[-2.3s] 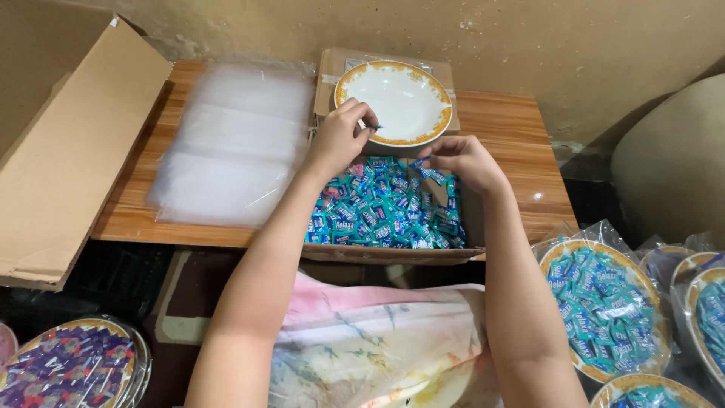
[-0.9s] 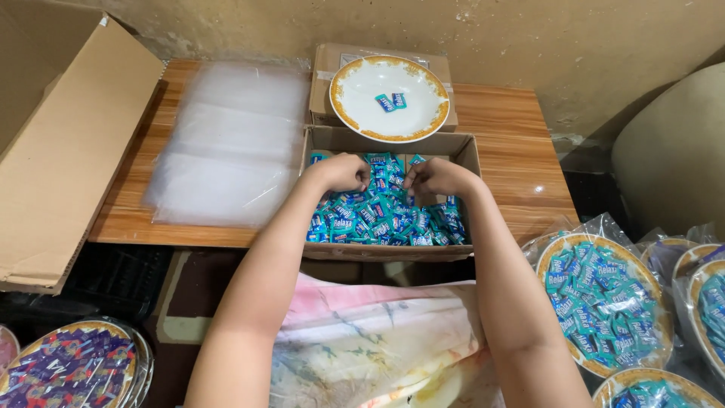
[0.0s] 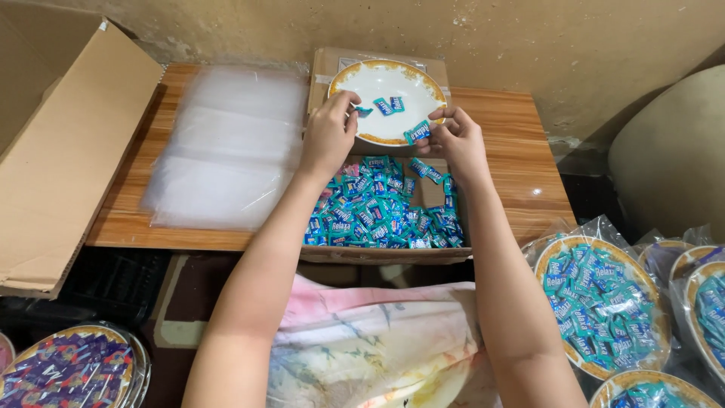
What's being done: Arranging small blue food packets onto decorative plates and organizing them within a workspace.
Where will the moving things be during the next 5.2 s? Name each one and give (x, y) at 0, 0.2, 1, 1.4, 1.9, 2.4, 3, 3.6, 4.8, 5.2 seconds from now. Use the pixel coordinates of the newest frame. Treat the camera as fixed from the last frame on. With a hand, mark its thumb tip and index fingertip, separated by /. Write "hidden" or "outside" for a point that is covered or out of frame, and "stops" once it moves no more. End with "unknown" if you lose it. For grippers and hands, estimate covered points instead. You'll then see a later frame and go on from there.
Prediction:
blue-teal candy packet: (362, 111) (366, 130) (383, 113) (383, 113) (383, 113) (383, 113) (383, 113) (383, 113) hidden hidden
blue-teal candy packet: (418, 133) (414, 128) (402, 112) (402, 112) (402, 112) (402, 112) (402, 112) (402, 112) hidden hidden
blue-teal candy packet: hidden hidden hidden (360, 177) (365, 119) (370, 116) (370, 116) (370, 116) (370, 116) hidden
blue-teal candy packet: hidden hidden hidden (395, 183) (409, 141) (413, 110) (413, 110) (413, 110) hidden hidden
blue-teal candy packet: hidden hidden hidden hidden hidden hidden hidden (366, 147) (380, 107) (382, 109)
left hand: (354, 112)/(360, 102) (354, 130)/(364, 126) (359, 208)/(364, 195) (358, 187)/(360, 182) (358, 127)/(367, 117) (340, 143)/(344, 146) (351, 204)/(359, 204) (360, 154)/(368, 145) (380, 118)/(378, 114) (373, 108)/(377, 93)
right hand: (432, 124)/(431, 116) (432, 136)/(430, 120) (396, 212)/(393, 195) (393, 197)/(392, 183) (404, 145)/(403, 133) (438, 160)/(438, 156) (388, 212)/(388, 203) (381, 205)/(378, 194) (400, 117)/(392, 111) (402, 110)/(390, 97)

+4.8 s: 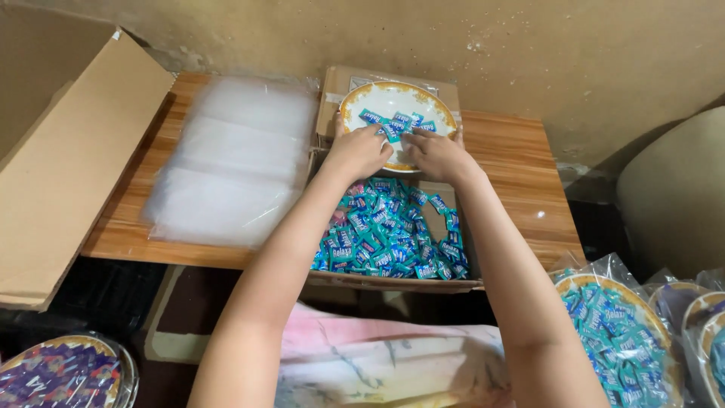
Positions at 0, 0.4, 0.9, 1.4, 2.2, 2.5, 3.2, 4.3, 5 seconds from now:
blue-teal candy packet: hidden hidden hidden hidden (369, 208) (363, 187) (376, 147) (375, 139) (375, 139)
blue-teal candy packet: hidden hidden hidden hidden hidden (412, 212) (431, 153) (406, 154) (406, 154)
left hand: (389, 145)/(387, 138) (382, 134)/(388, 118) (358, 151)/(352, 151) (359, 229)/(370, 222) (375, 221)/(383, 210) (374, 197)/(376, 184) (368, 151)/(374, 144) (352, 158)/(348, 161) (358, 236)/(355, 234)
right hand: (410, 145)/(402, 138) (412, 138)/(400, 123) (437, 164)/(436, 165) (382, 250)/(378, 226) (407, 253)/(399, 243) (408, 227)/(407, 220) (445, 157)/(449, 156) (452, 162)/(457, 160) (387, 242)/(383, 223)

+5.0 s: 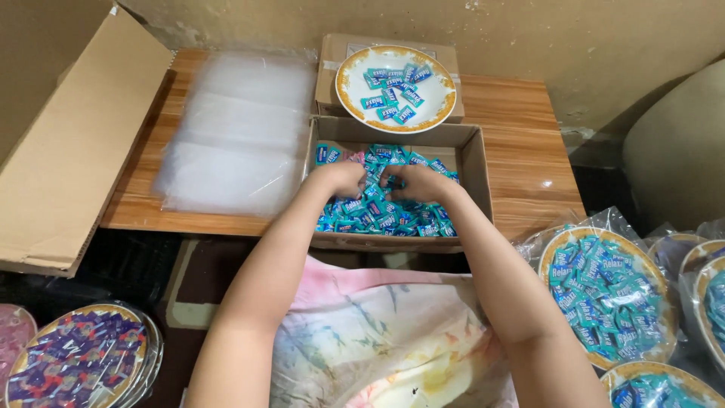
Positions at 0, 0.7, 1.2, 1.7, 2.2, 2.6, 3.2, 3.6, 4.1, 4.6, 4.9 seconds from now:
blue-teal candy packet: hidden (361, 135) (344, 98) (356, 83) hidden hidden hidden hidden hidden hidden hidden
blue-teal candy packet: hidden (411, 156) (422, 109) (435, 98) (428, 104) (428, 104) (428, 104) (428, 104) hidden hidden hidden
blue-teal candy packet: hidden hidden hidden hidden hidden hidden (358, 169) (383, 144) (371, 111) hidden hidden
blue-teal candy packet: hidden hidden hidden hidden hidden hidden (414, 170) (408, 152) (424, 107) hidden hidden
left hand: (360, 197)/(357, 196) (368, 140)/(377, 128) (350, 96)/(354, 89) (358, 79)/(361, 78) (336, 108)/(338, 110) (354, 196)/(363, 179) (359, 174)/(360, 169) (372, 145)/(376, 138) (374, 114)/(372, 109) (384, 95)/(388, 94) (382, 104)/(386, 98)
right hand: (387, 200)/(383, 183) (413, 168)/(409, 157) (427, 109)/(430, 110) (439, 90)/(442, 83) (457, 123)/(461, 121) (402, 206)/(401, 176) (403, 180)/(401, 172) (412, 163)/(408, 150) (428, 114)/(423, 108) (398, 97)/(393, 89) (412, 104)/(404, 91)

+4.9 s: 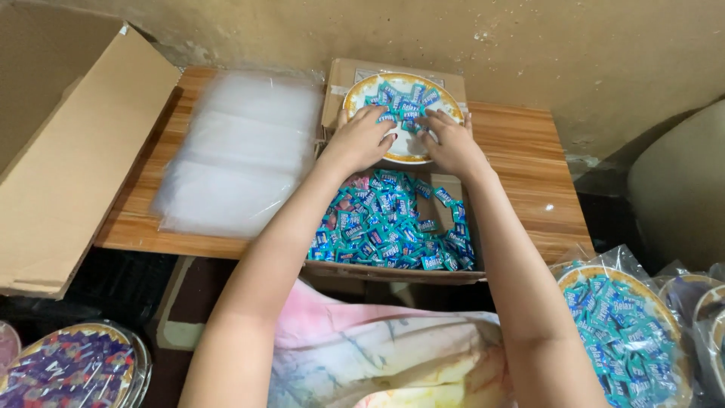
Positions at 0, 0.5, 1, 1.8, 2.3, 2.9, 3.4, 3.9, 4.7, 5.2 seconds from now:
blue-teal candy packet: hidden hidden hidden (379, 173) (382, 128) hidden hidden hidden hidden hidden
blue-teal candy packet: hidden hidden hidden (428, 194) (428, 166) (402, 147) stops
blue-teal candy packet: hidden hidden hidden hidden hidden hidden hidden hidden (369, 182) (367, 132)
blue-teal candy packet: hidden hidden hidden hidden hidden hidden hidden hidden (427, 193) (430, 164)
left hand: (392, 135)/(396, 128) (358, 231)/(379, 209) (365, 232)/(372, 219) (392, 182)/(391, 156) (386, 134)/(386, 126) (368, 121)/(367, 118) (356, 204)/(357, 195) (355, 229)/(363, 218) (368, 182)/(378, 174) (356, 132)/(362, 128)
right hand: (422, 135)/(415, 121) (429, 178)/(437, 172) (403, 246)/(398, 220) (429, 201)/(423, 196) (437, 169)/(436, 169) (446, 152)/(433, 147) (447, 212)/(443, 203) (407, 239)/(408, 223) (423, 207)/(419, 183) (426, 172)/(429, 158)

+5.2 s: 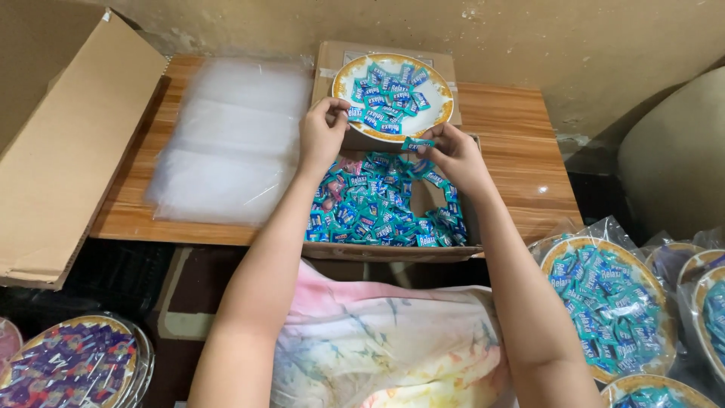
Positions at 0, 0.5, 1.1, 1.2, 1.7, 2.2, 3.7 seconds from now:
blue-teal candy packet: (418, 144) (417, 116) (417, 116) (417, 116) (417, 116) (417, 116) hidden
blue-teal candy packet: hidden hidden hidden hidden (376, 183) (361, 119) hidden
blue-teal candy packet: hidden hidden hidden hidden (409, 185) (421, 129) hidden
left hand: (343, 114)/(349, 109) (349, 116)/(352, 101) (356, 193)/(366, 182) (358, 196)/(363, 185) (371, 188)/(374, 185) (357, 123)/(359, 119) (347, 203)/(359, 193)
right hand: (414, 151)/(416, 137) (442, 119)/(449, 117) (407, 215)/(401, 194) (406, 223)/(396, 198) (411, 195)/(405, 191) (429, 134)/(426, 122) (415, 220)/(415, 192)

